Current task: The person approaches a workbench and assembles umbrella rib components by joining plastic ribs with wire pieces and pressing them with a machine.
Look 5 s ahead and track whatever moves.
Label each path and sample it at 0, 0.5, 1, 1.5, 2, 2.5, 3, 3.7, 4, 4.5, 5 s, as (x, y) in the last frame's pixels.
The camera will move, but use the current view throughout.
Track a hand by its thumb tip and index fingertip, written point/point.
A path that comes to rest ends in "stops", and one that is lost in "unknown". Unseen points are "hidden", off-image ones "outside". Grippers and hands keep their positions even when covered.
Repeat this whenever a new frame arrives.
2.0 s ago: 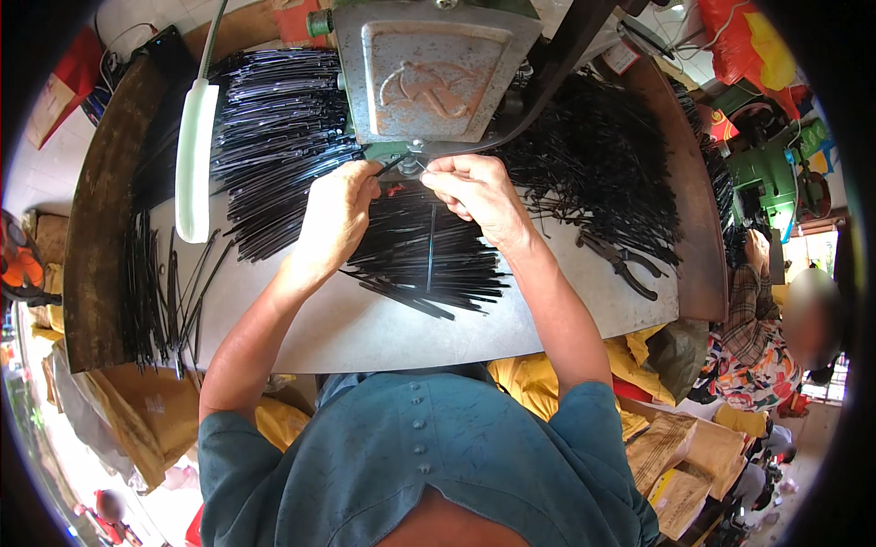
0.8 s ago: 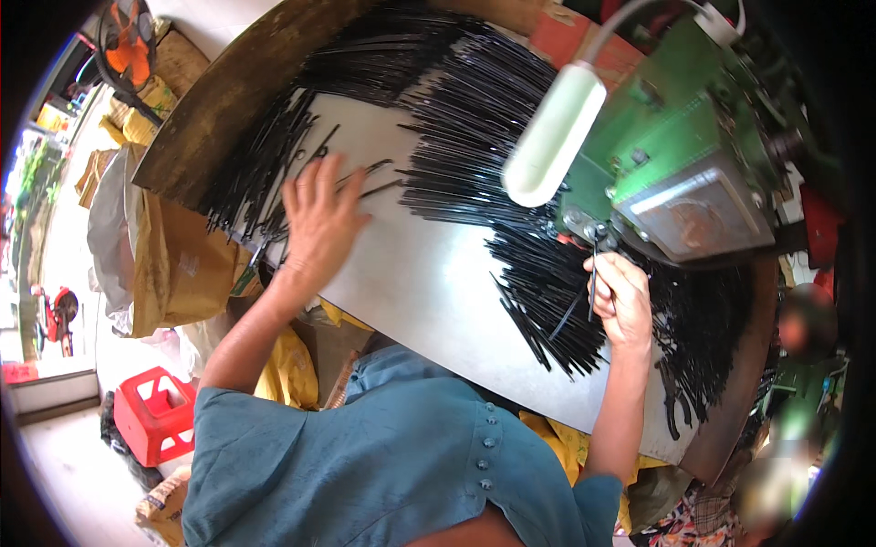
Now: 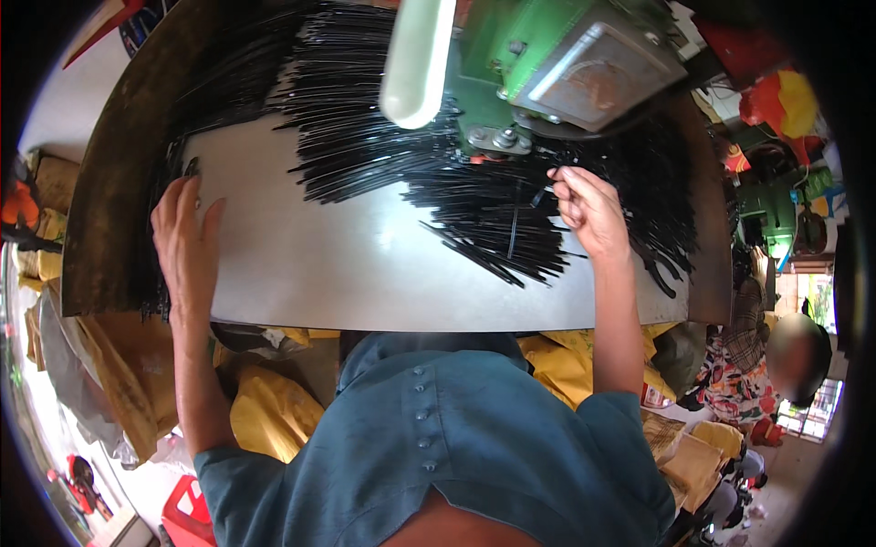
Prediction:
black folding umbrella rib: hidden hidden (435, 135) (474, 137) (479, 136) (483, 135) (477, 134) (478, 204) (476, 132) (479, 123) (478, 122)
short black strut: (542, 194) (561, 177) (586, 166) (572, 155) (570, 154) (571, 157) (553, 164) (522, 176) (531, 139) stops
thin hooked wire: (521, 164) (543, 160) (564, 157) (550, 147) (550, 146) (552, 148) hidden hidden hidden hidden hidden
left hand: (214, 203)/(195, 178) (397, 146)/(405, 134) (433, 139)/(440, 126) (462, 154)/(469, 133) (465, 152)/(473, 132) (461, 152)/(473, 132) (442, 150)/(459, 128) (490, 205)/(473, 218) (514, 189)/(505, 179) (472, 114)/(477, 126) (469, 112)/(476, 128)
right hand: (567, 172)/(554, 177) (570, 170)/(563, 171) (556, 151)/(551, 151) (541, 140)/(536, 136) (538, 138)/(533, 135) (540, 138)/(538, 135) (550, 146)/(549, 146) (528, 164)/(514, 170) (555, 140)/(543, 139) (550, 130)/(534, 127) (551, 133)/(533, 129)

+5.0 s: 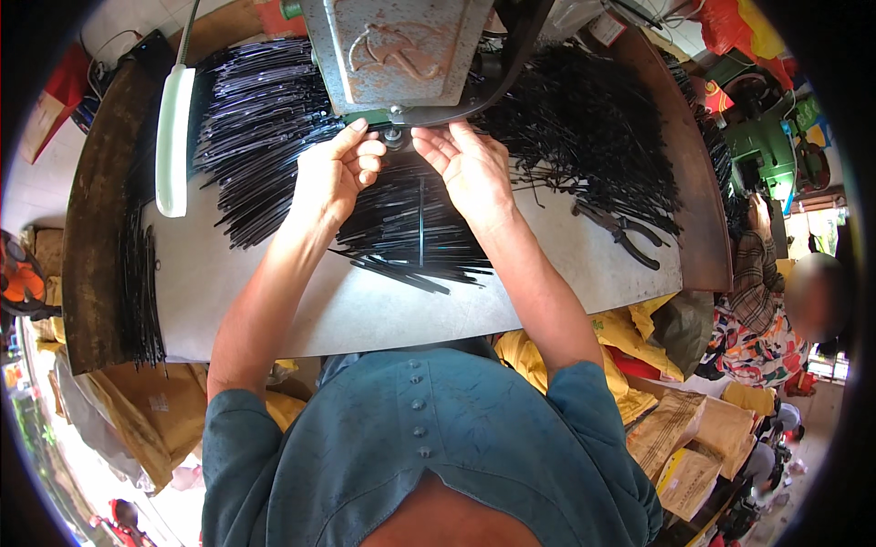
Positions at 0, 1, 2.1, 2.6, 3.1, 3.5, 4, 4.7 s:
black folding umbrella rib: (372, 129) (396, 122) (331, 219) (332, 219) (333, 220) (335, 218) (349, 208) (345, 212)
short black strut: (427, 126) hidden (362, 204) (363, 210) (364, 210) (367, 210) (380, 209) (376, 208)
long thin black rod: hidden (466, 156) (461, 218) (471, 209) (469, 215) (437, 233) (417, 229) (402, 232)
left hand: (359, 121)/(373, 134) (350, 124)/(363, 139) (372, 170)/(375, 155) (378, 167)/(382, 148) (378, 166)/(382, 150) (380, 166)/(374, 175) (391, 154)/(386, 162) (387, 149)/(372, 150)
right hand: (456, 115)/(437, 116) (524, 158)/(524, 149) (411, 144)/(411, 154) (410, 138)/(408, 151) (405, 139)/(404, 152) (405, 150)/(402, 160) (400, 138)/(400, 154) (398, 134)/(399, 150)

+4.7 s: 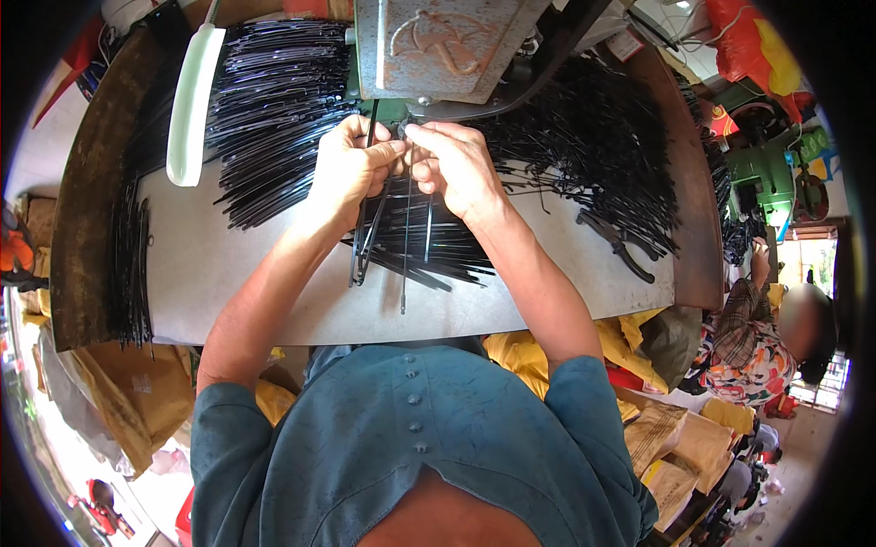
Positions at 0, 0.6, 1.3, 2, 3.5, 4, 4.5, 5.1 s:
black folding umbrella rib: (364, 200) (358, 200) (171, 273) stops
long thin black rod: (408, 226) (387, 223) hidden hidden hidden hidden hidden hidden
short black strut: (428, 222) (428, 222) (428, 222) hidden (394, 131) (406, 134) (478, 196) (460, 191)
thin hooked wire: hidden hidden hidden (535, 147) (473, 127) (459, 132) (472, 161) (441, 154)
left hand: (400, 140)/(385, 140) (399, 141)/(387, 139) (225, 207)/(216, 197) (410, 199)/(402, 194) (384, 143)/(386, 129) (402, 140)/(397, 140) (367, 186)/(365, 181) (314, 178)/(320, 167)
right hand: (413, 126)/(412, 142) (440, 134)/(432, 149) (533, 178)/(531, 171) (529, 167)/(530, 165) (459, 122)/(452, 121) (455, 131)/(451, 134) (467, 175)/(465, 182) (447, 163)/(450, 178)

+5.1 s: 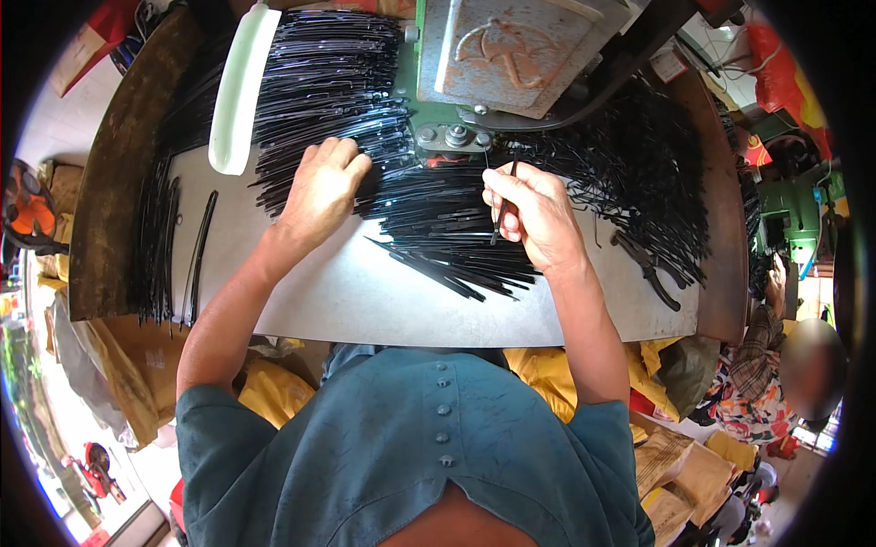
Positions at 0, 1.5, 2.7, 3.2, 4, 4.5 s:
short black strut: (504, 202) (486, 181) (490, 132) (481, 130) (429, 155) (394, 175)
black folding umbrella rib: hidden (422, 129) (426, 128) (434, 123) (425, 119) (394, 181)
left hand: (354, 174)/(362, 164) (402, 148)/(418, 127) (459, 164)/(456, 184) (431, 109)/(436, 126) (415, 109)/(419, 121) (412, 142)/(411, 139)
right hand: (492, 173)/(494, 189) (475, 145)/(479, 164) (524, 129)/(505, 124) (521, 125)/(503, 122) (565, 175)/(559, 169) (566, 194)/(560, 183)

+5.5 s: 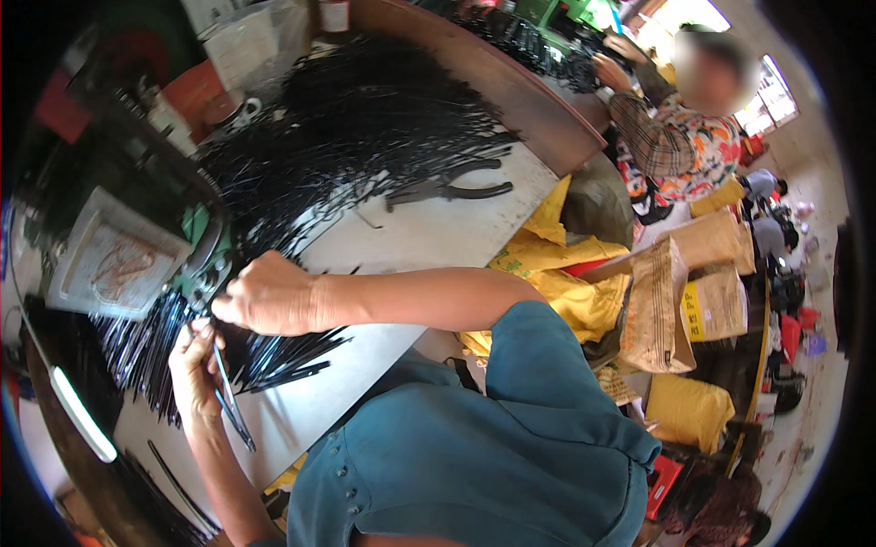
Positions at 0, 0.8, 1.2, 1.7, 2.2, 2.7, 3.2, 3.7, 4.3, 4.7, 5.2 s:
short black strut: (223, 372) (230, 345) (228, 344) (230, 340) (231, 342) (233, 335) (235, 335) (229, 349) hidden hidden hidden
black folding umbrella rib: (223, 390) (208, 381) (205, 380) (207, 375) (209, 375) (210, 363) (210, 361) (203, 364) (166, 465) (163, 485) (163, 485)
long thin black rod: hidden (306, 291) (300, 292) (300, 293) (283, 325) (271, 331) (261, 342) (247, 353) hidden hidden hidden
thin hooked wire: hidden hidden hidden hidden hidden hidden hidden hidden hidden (305, 177) (235, 246)
left hand: (203, 328)/(204, 323) (212, 310)/(213, 307) (211, 307)/(211, 304) (212, 304)/(213, 301) (211, 308)/(216, 316) (213, 298)/(218, 304) (212, 289)/(205, 298) (205, 294)/(197, 302) (158, 444)/(140, 428) (227, 334)/(224, 331) (201, 327)/(198, 320)
right hand: (236, 315)/(238, 306) (220, 275)/(223, 278) (217, 273)/(220, 280) (216, 274)/(221, 280) (215, 284)/(220, 289) (211, 279)/(219, 289) (212, 275)/(223, 288) (359, 189)/(340, 185) (332, 206)/(324, 208) (315, 194)/(314, 189) (237, 248)/(238, 254)

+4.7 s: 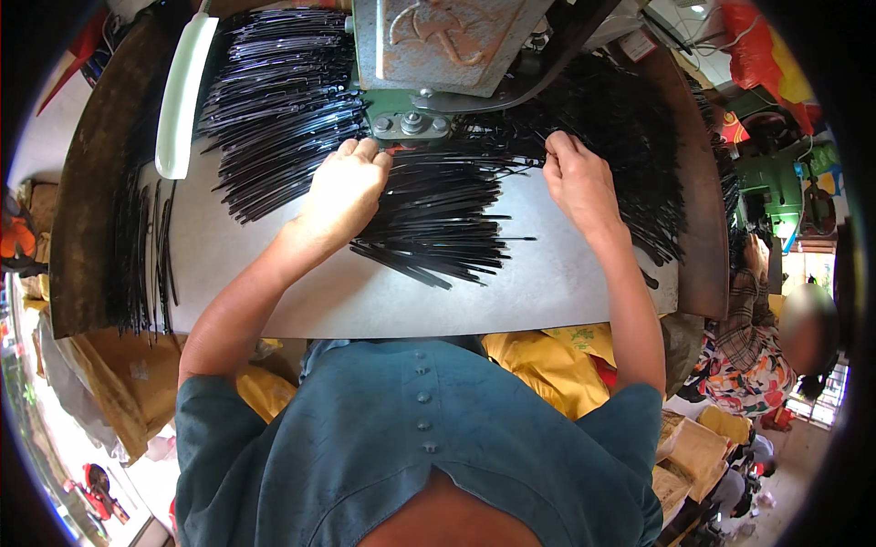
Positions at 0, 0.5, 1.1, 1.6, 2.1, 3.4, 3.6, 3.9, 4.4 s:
short black strut: hidden (392, 130) (397, 120) (397, 123) (406, 123) (458, 159) (454, 162) stops
thin hooked wire: (558, 138) (466, 124) (481, 125) (477, 126) (481, 125) (446, 150) (442, 152) stops
left hand: (374, 175)/(374, 170) (367, 148)/(373, 140) (381, 139)/(387, 124) (380, 139)/(385, 125) (385, 143)/(391, 130) (367, 136)/(367, 119) (378, 136)/(379, 118) stops
right hand: (554, 156)/(555, 152) (468, 127)/(461, 131) (471, 118)/(467, 120) (464, 119)/(462, 120) (468, 119)/(463, 120) (443, 127)/(445, 148) (439, 126)/(441, 147) stops

